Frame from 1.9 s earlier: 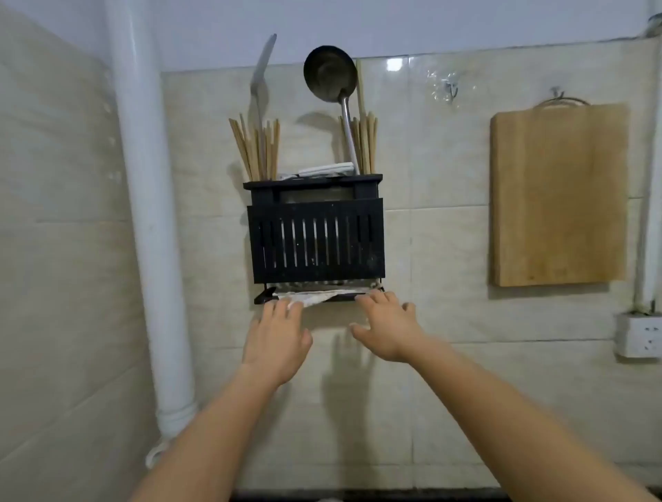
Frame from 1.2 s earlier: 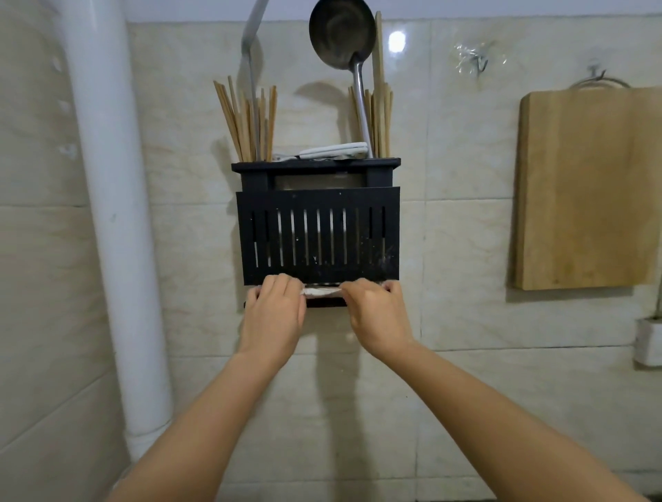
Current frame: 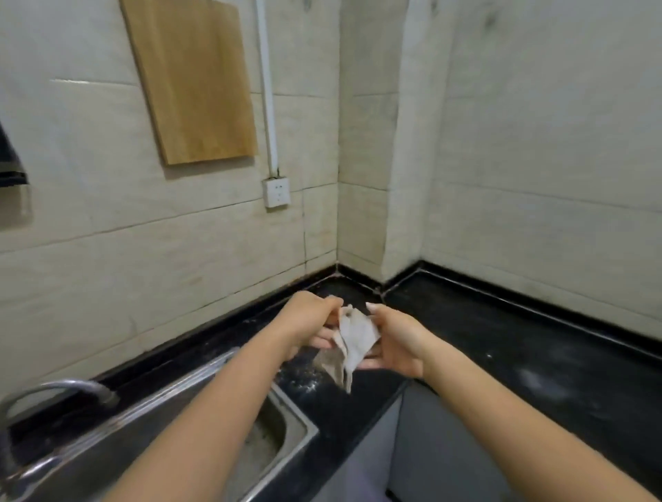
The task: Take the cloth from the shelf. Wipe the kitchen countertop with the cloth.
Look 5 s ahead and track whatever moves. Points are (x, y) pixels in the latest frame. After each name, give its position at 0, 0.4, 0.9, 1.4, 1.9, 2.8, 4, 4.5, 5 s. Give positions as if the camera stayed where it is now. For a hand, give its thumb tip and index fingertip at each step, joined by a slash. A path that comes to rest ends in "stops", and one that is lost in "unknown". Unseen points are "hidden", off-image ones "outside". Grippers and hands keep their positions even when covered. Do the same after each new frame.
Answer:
white cleaning cloth: (353, 340) outside outside outside outside outside outside outside outside
left hand: (341, 303)/(346, 319) (644, 437)/(653, 434) outside outside outside outside outside outside outside
right hand: (364, 308)/(344, 324) outside outside outside outside outside outside outside outside

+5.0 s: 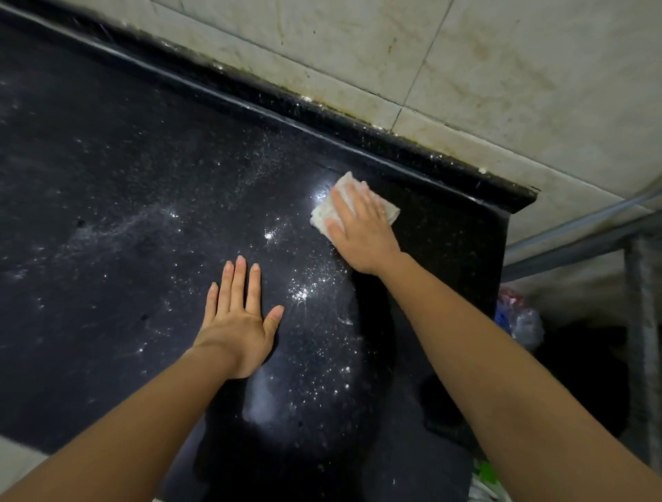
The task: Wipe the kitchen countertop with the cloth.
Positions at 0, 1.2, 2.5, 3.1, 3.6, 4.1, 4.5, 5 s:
white cleaning cloth: (354, 210) (373, 224) outside (449, 397) outside (448, 383) (387, 442) (444, 372)
left hand: (279, 302)/(252, 263) (278, 303)/(251, 263) (196, 461)/(174, 395) (202, 454)/(183, 389) (202, 457)/(184, 392) (202, 453)/(180, 392) stops
right hand: (333, 217)/(337, 186) (348, 225)/(360, 200) outside (423, 388)/(445, 358) outside (425, 372)/(447, 345) (357, 449)/(375, 397) (419, 369)/(436, 334)

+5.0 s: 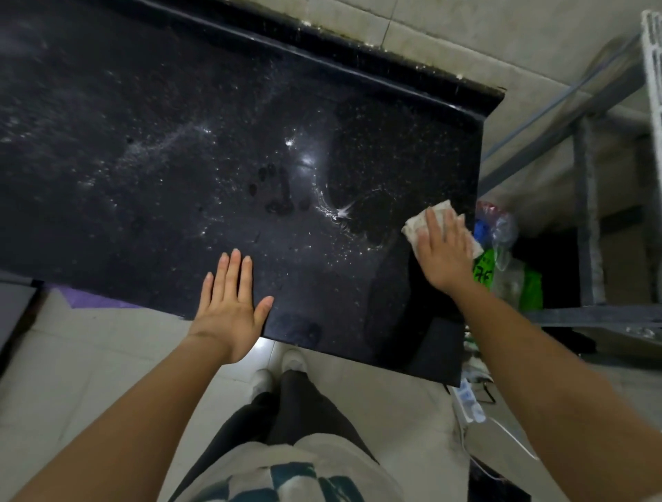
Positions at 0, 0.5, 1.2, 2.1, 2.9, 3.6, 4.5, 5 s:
white cleaning cloth: (441, 234) (371, 290) (392, 209) (354, 200) (441, 287) (252, 299) (250, 287) (367, 201)
left hand: (267, 292)/(242, 254) (267, 291)/(243, 254) (269, 288)/(243, 253) (268, 291)/(242, 253) (267, 291)/(241, 254) (175, 279)/(149, 240) (173, 279)/(145, 238) (167, 275)/(140, 237)
right hand: (422, 233)/(432, 209) (352, 305)/(351, 271) (372, 215)/(379, 191) (338, 209)/(339, 182) (421, 284)/(440, 263) (227, 307)/(243, 269) (225, 302)/(226, 264) (345, 194)/(366, 176)

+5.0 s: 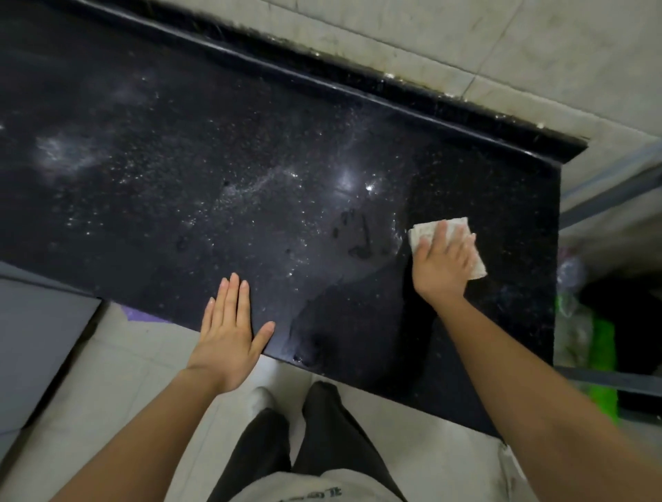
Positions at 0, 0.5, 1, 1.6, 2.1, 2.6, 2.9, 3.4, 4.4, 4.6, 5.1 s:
white cleaning cloth: (447, 248) (351, 296) (403, 213) (429, 221) (300, 252) (409, 311) (287, 307) (346, 364) (345, 222) (312, 226) (426, 201)
left hand: (268, 320)/(240, 278) (273, 319)/(241, 279) (272, 318)/(241, 278) (271, 318)/(239, 278) (268, 317)/(237, 278) (194, 299)/(167, 259) (186, 298)/(157, 256) (185, 298)/(154, 257) (172, 289)/(154, 251) (207, 256)/(187, 225) (306, 254)/(305, 217)
right hand: (426, 241)/(445, 223) (340, 315)/(325, 281) (385, 215)/(396, 192) (410, 220)/(416, 202) (279, 263)/(282, 230) (387, 300)/(413, 281) (263, 302)/(287, 274) (325, 352)/(358, 326) (322, 221)/(336, 198) (287, 227)/(304, 204) (406, 200)/(417, 181)

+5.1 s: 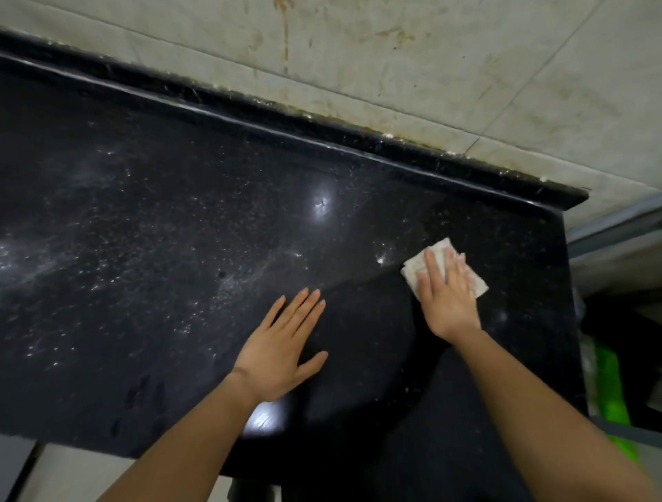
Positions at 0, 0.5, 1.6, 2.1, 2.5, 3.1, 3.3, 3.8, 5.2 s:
white cleaning cloth: (444, 272) (387, 279) (421, 254) (362, 208) (446, 219) (342, 176) (328, 183) (336, 188) (293, 341)
left hand: (324, 351)/(315, 303) (324, 350)/(317, 300) (319, 343)/(317, 299) (316, 339)/(316, 299) (317, 338)/(316, 298) (316, 338)/(316, 299) (315, 338)/(316, 297) (315, 337)/(316, 297) (179, 246)/(176, 216)
right hand: (422, 273)/(430, 248) (369, 291)/(369, 259) (405, 264)/(404, 240) (343, 207)/(354, 185) (428, 217)/(439, 197) (320, 171)/(339, 154) (307, 194)/(310, 167) (314, 189)/(326, 167) (269, 357)/(275, 318)

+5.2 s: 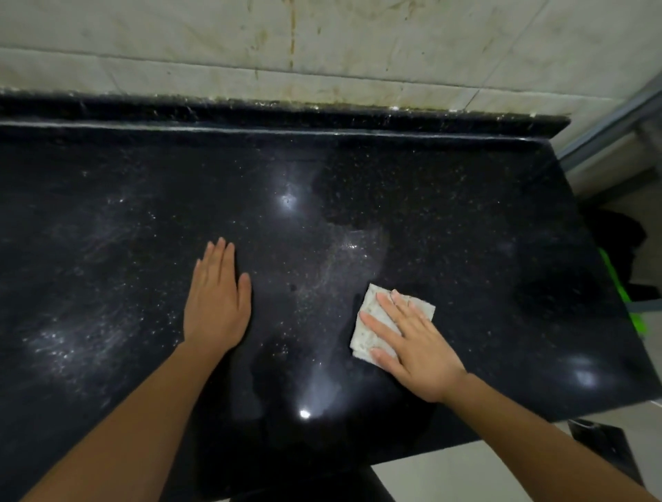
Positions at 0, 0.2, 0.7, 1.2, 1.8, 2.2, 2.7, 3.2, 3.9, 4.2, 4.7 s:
white cleaning cloth: (391, 325) (400, 253) (375, 251) (374, 238) (348, 283) (353, 244) (332, 204) (351, 194) (321, 184) (396, 168) (229, 161)
right hand: (375, 346)/(364, 310) (383, 262)/(383, 231) (358, 267)/(350, 236) (361, 253)/(352, 224) (333, 307)/(320, 274) (341, 261)/(329, 232) (314, 218)/(311, 191) (337, 206)/(332, 180) (302, 201)/(303, 173) (375, 158)/(394, 147) (203, 174)/(204, 148)

